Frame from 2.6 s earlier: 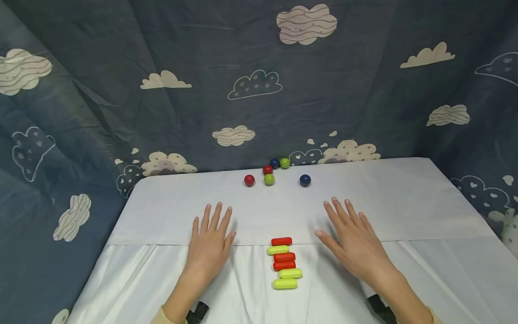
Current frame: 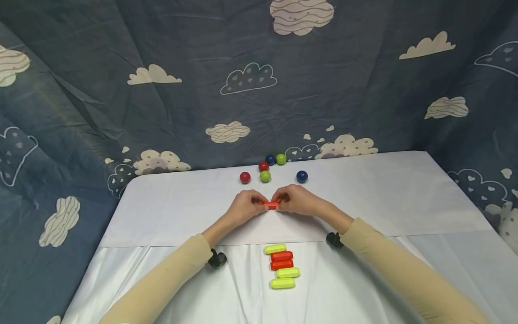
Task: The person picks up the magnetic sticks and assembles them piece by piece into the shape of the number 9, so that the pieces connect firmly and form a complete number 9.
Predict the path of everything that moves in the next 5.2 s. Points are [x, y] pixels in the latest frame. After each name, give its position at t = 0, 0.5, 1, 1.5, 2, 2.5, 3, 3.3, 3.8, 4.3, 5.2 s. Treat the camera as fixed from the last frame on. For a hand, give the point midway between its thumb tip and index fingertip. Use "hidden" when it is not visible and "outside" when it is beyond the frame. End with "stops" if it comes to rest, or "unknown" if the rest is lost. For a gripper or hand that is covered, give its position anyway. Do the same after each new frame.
blue magnetic ball: [302, 176] [302, 176] [302, 176] [302, 176] [295, 189] [287, 201] stops
green magnetic ball: [265, 176] [265, 176] [265, 176] [265, 176] [265, 176] [265, 176] [265, 176] [265, 176] [265, 176] [265, 176] [254, 189]
left hand: [275, 205] [275, 204] [275, 204] [275, 204] [275, 204] [275, 204] [275, 204] [274, 202] [272, 180] [275, 174] [263, 188]
right hand: [282, 206] [283, 204] [306, 174] [306, 175] [298, 190] [291, 202] stops

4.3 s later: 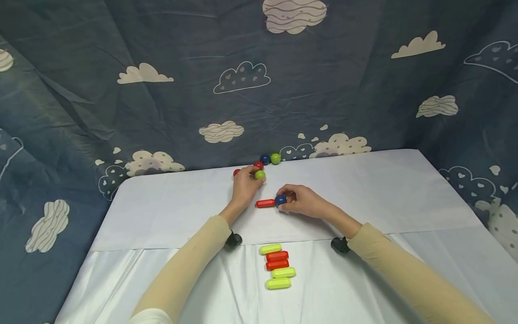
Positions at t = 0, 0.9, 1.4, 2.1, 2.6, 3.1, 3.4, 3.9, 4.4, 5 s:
green magnetic ball: [260, 176] [249, 189] [250, 203] stops
yellow magnetic stick: [270, 249] [270, 249] [270, 249] [270, 249] [270, 249] [270, 249] [272, 246] [270, 239] [256, 219] [250, 216]
left hand: [269, 174] [258, 188] [260, 202] [260, 201] [262, 206] [275, 247] [278, 245] [276, 240] [263, 222] [259, 218]

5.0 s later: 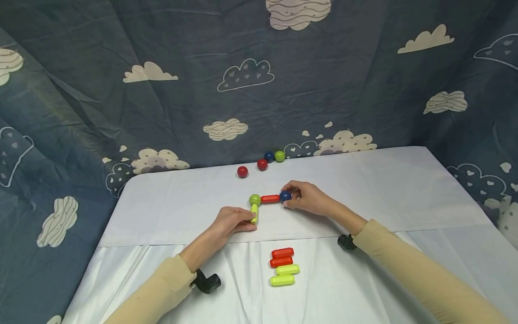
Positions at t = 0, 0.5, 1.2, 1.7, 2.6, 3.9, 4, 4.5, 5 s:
red magnetic ball: [243, 171] [243, 171] [243, 171] [243, 171] [242, 172] [246, 204] [247, 212] [254, 232] [254, 233]
left hand: [263, 216] [263, 215] [263, 215] [257, 212] [247, 172] [256, 202] [257, 211] [263, 233] [263, 233]

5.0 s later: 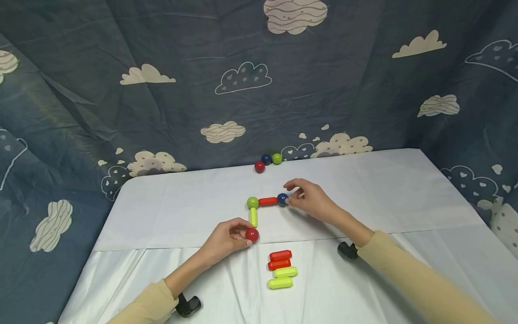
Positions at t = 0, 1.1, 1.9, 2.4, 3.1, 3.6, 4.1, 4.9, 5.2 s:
red magnetic stick: [281, 256] [281, 256] [281, 256] [281, 256] [280, 254] [276, 233] [269, 228] stops
right hand: [292, 196] [262, 219] [260, 215] [270, 219] [288, 253] [284, 233] [277, 228] stops

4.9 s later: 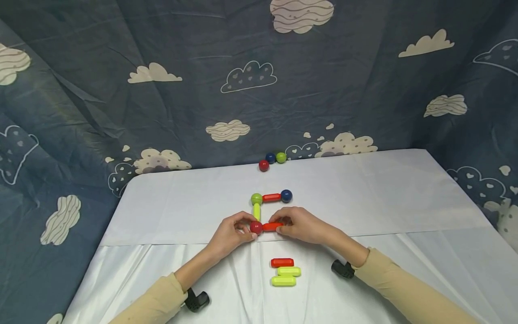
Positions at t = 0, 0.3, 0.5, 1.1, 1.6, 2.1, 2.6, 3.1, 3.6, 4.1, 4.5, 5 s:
red magnetic stick: [282, 263] [282, 263] [282, 263] [282, 263] [281, 263] [286, 232] [291, 211] stops
right hand: [280, 226] [280, 227] [280, 227] [285, 248] [283, 261] [289, 230] [297, 208] [296, 207] [296, 207] [302, 189] [296, 165] [287, 159]

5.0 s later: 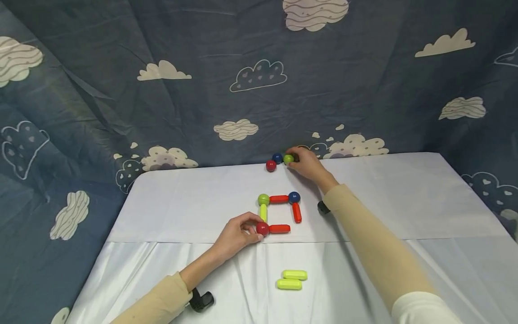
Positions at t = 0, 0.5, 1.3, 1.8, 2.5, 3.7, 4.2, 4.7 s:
green magnetic ball: [289, 159] [295, 163] [300, 225] stops
left hand: [271, 228] [271, 228] [272, 228] [272, 228] [287, 227] [291, 230] stops
right hand: [295, 159] [299, 164] [304, 227] [303, 230] [303, 230] [302, 227] [303, 210] [302, 212]

